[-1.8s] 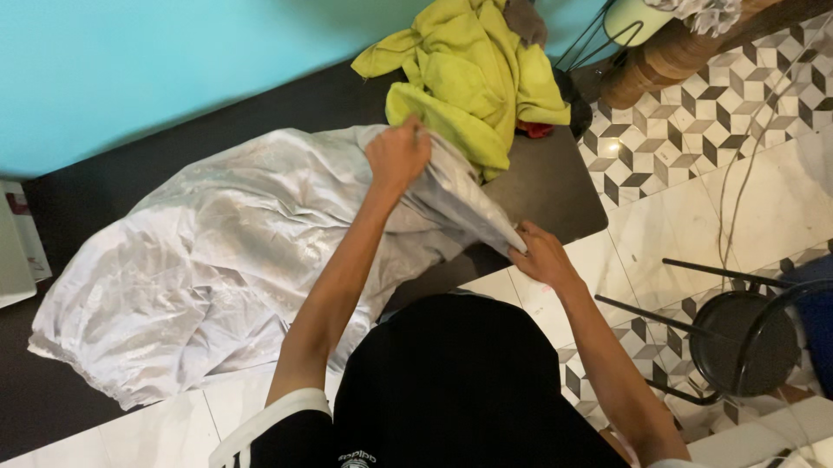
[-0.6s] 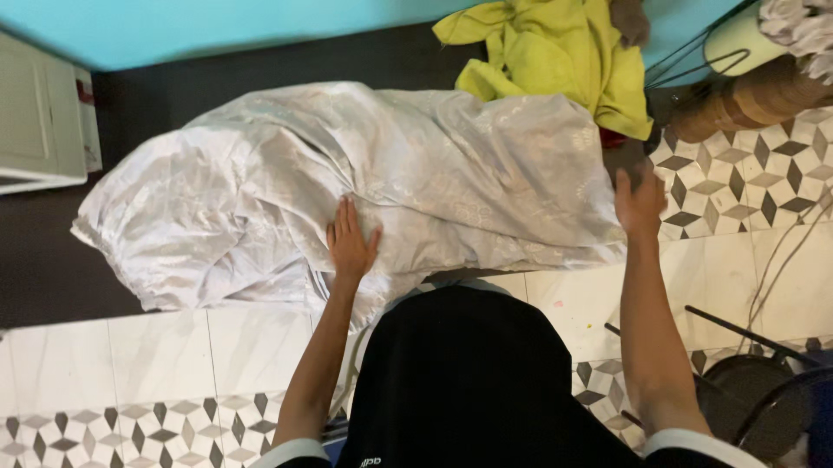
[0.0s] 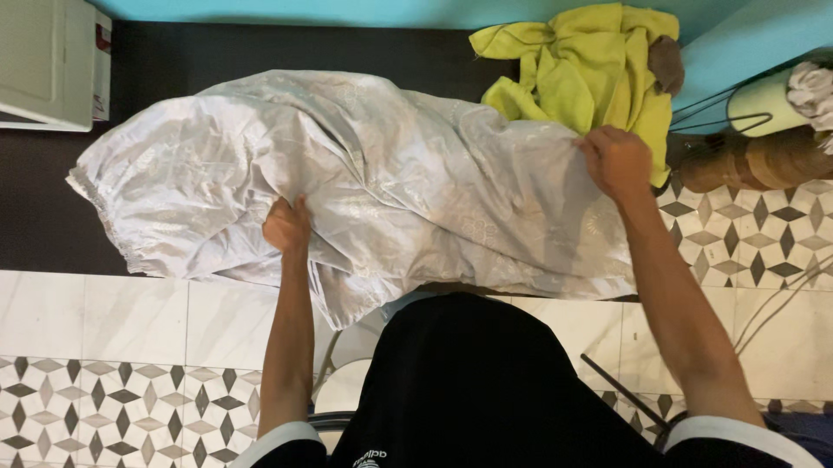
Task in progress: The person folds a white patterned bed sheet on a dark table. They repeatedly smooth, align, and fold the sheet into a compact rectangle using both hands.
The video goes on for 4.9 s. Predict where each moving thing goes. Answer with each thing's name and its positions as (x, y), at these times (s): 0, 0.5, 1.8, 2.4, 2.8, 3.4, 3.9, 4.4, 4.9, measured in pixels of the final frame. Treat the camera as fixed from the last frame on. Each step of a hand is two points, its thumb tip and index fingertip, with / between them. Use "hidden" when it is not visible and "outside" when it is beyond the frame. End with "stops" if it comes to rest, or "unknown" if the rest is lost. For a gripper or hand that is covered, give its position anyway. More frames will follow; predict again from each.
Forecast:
white patterned bed sheet: (358, 189) (364, 188) (352, 192) (353, 201) (362, 196) (344, 216) (342, 215) (326, 224) (323, 228)
left hand: (302, 198)/(285, 204) (284, 220)/(275, 228) (372, 269)/(364, 270) (371, 227)/(362, 210) (377, 240)/(356, 208) (293, 178)/(261, 152) (259, 186)/(243, 188) (298, 143)/(288, 124) (278, 142)/(273, 139)
right hand: (589, 145)/(594, 141) (652, 111)/(658, 95) (594, 116)/(599, 111) (601, 120)/(613, 115) (643, 93)/(649, 93) (579, 118)/(598, 110) (601, 102)/(609, 105) (515, 122)/(524, 112) (520, 123)/(524, 124)

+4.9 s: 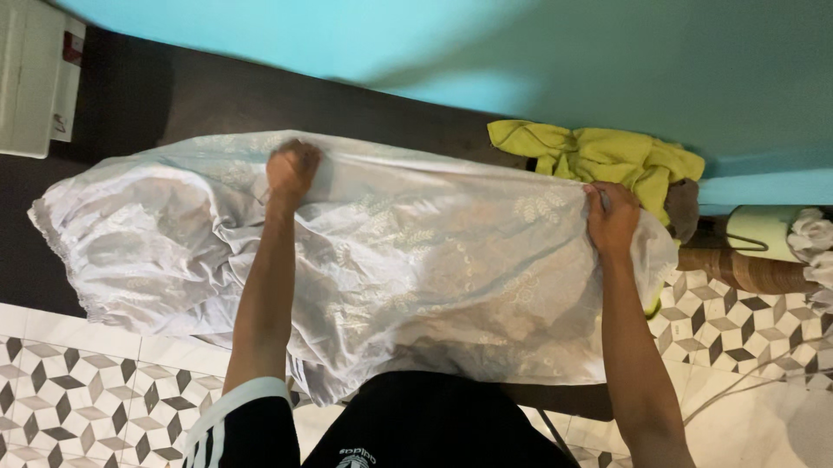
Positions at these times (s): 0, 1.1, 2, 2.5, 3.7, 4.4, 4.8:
white patterned bed sheet: (362, 257) (354, 258) (412, 252) (406, 264) (361, 232) (369, 229) (358, 231)
left hand: (318, 151)/(314, 147) (394, 139)/(392, 140) (517, 271)/(519, 238) (495, 281)/(500, 252) (212, 294)/(209, 283) (156, 260)/(155, 271) (81, 264)/(91, 270)
right hand: (589, 187)/(592, 188) (603, 223)/(618, 216) (645, 243)/(658, 223) (726, 244)/(721, 248) (479, 255)/(495, 223) (313, 308)/(324, 274) (371, 270)/(374, 268)

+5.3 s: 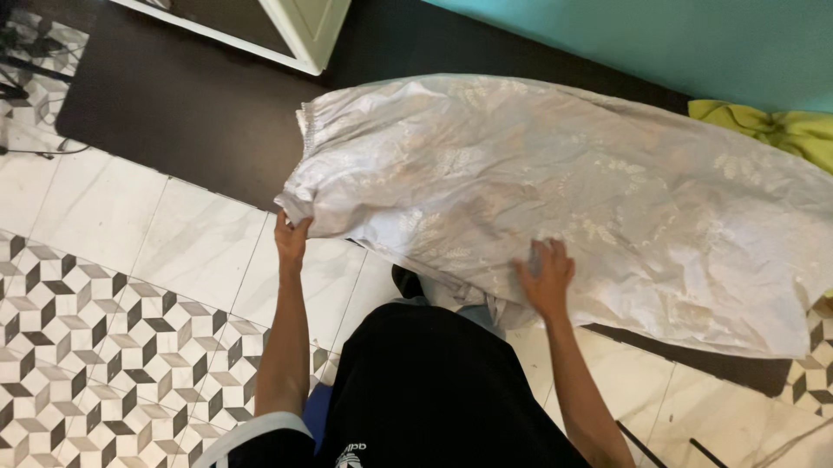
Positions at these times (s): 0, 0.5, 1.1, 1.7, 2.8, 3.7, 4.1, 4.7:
white patterned bed sheet: (557, 208) (548, 205) (563, 204) (554, 205) (553, 211) (528, 207) (550, 218) (545, 202)
left hand: (307, 217)/(295, 205) (285, 199)/(283, 193) (312, 202)/(315, 205) (277, 187)/(280, 188) (307, 142)/(301, 148) (276, 115)/(281, 130) (311, 192)/(304, 200) (347, 216)/(302, 218)
right hand: (516, 265)/(535, 244) (491, 272)/(491, 263) (530, 279)/(550, 264) (548, 285)/(556, 263) (540, 312)/(539, 288) (550, 325)/(556, 303) (548, 323)/(554, 302) (568, 316)/(568, 302)

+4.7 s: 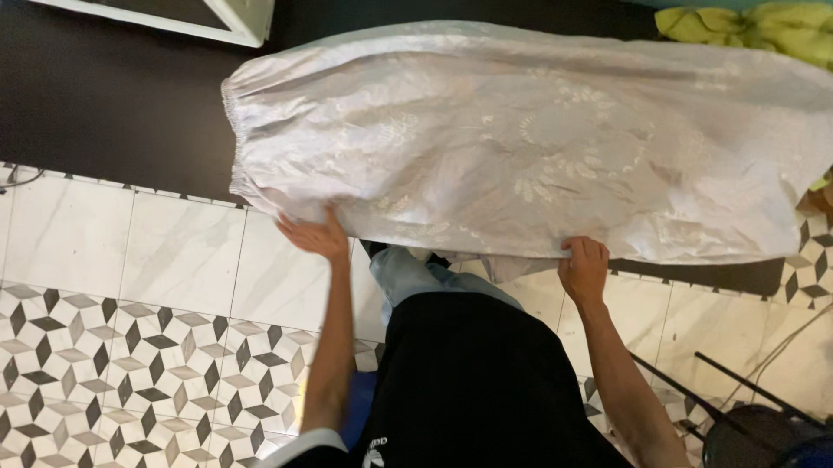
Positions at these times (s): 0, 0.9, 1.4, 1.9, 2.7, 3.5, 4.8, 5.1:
white patterned bed sheet: (527, 146) (541, 144) (547, 138) (546, 135) (535, 131) (537, 137) (545, 149) (539, 148)
left hand: (327, 199)/(280, 210) (340, 191)/(344, 203) (328, 142)/(330, 155) (384, 203)/(382, 207) (374, 184)/(371, 188) (310, 207)/(327, 224) (446, 241)/(454, 228) (444, 248)/(451, 237)
right hand: (567, 257)/(566, 243) (582, 233)/(573, 231) (577, 203)/(570, 201) (566, 231)/(570, 221) (574, 244)/(578, 237) (603, 264)/(604, 250) (497, 287)/(494, 261) (478, 272)/(485, 246)

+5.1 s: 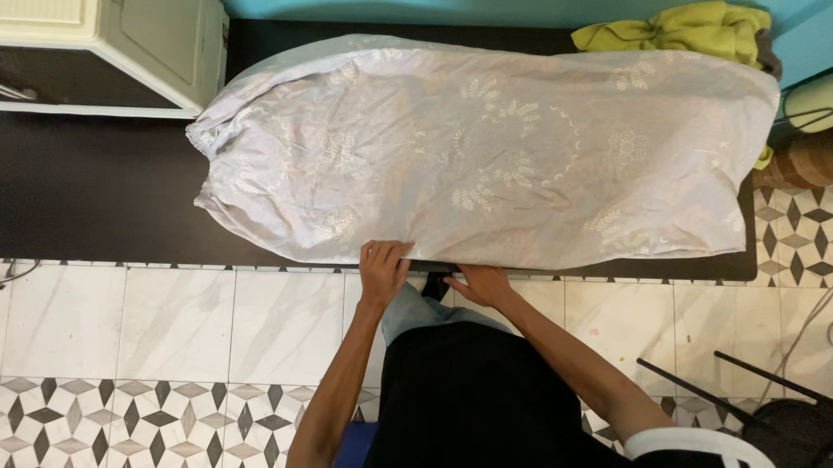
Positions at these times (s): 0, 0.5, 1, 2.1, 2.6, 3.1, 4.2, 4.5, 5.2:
white patterned bed sheet: (484, 156) (481, 158) (477, 155) (501, 159) (460, 156) (405, 140) (394, 113) (399, 119) (401, 112)
left hand: (405, 257)/(409, 245) (398, 265)/(401, 259) (335, 241)/(335, 241) (239, 236)/(242, 242) (211, 197)/(184, 191) (262, 196)/(243, 155) (231, 171)/(206, 155) (268, 169)/(239, 163) (276, 184)/(242, 173)
right hand: (448, 280)/(453, 255) (452, 270)/(454, 251) (541, 251)/(529, 248) (525, 229)/(544, 219) (305, 193)/(306, 171) (267, 121)/(265, 100) (242, 114)/(231, 97) (233, 130)/(234, 108) (232, 126)/(237, 97)

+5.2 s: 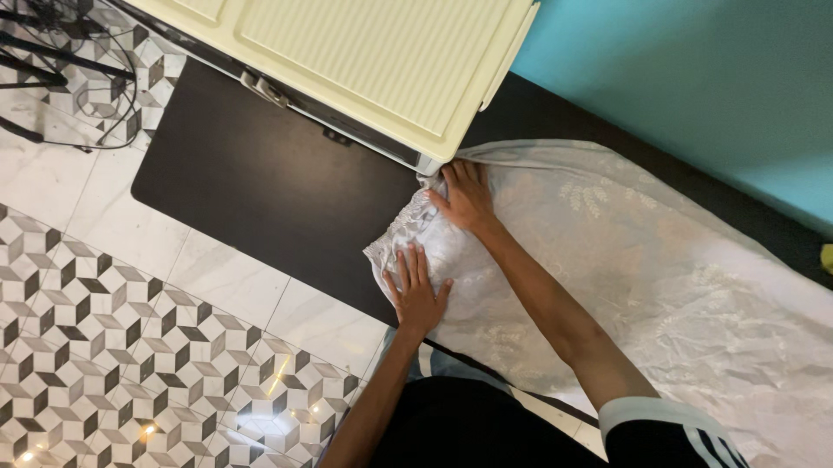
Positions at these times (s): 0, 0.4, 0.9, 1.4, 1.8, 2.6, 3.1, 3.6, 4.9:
white patterned bed sheet: (635, 302) (633, 303) (634, 308) (662, 314) (661, 314) (669, 313) (665, 304) (655, 309) (649, 322)
left hand: (449, 278)/(416, 248) (448, 283)/(418, 249) (429, 290)/(414, 256) (476, 221)/(475, 191) (517, 169)/(516, 146) (525, 186)/(513, 161) (544, 182)/(541, 167) (549, 162)/(530, 158) (547, 148)/(534, 146)
right hand: (427, 194)/(444, 162) (422, 177)/(460, 139) (433, 180)/(463, 131) (626, 193)/(621, 179) (664, 208)/(666, 208) (656, 234)/(658, 218) (644, 222)/(645, 202) (652, 201)/(650, 206) (748, 247)/(754, 244)

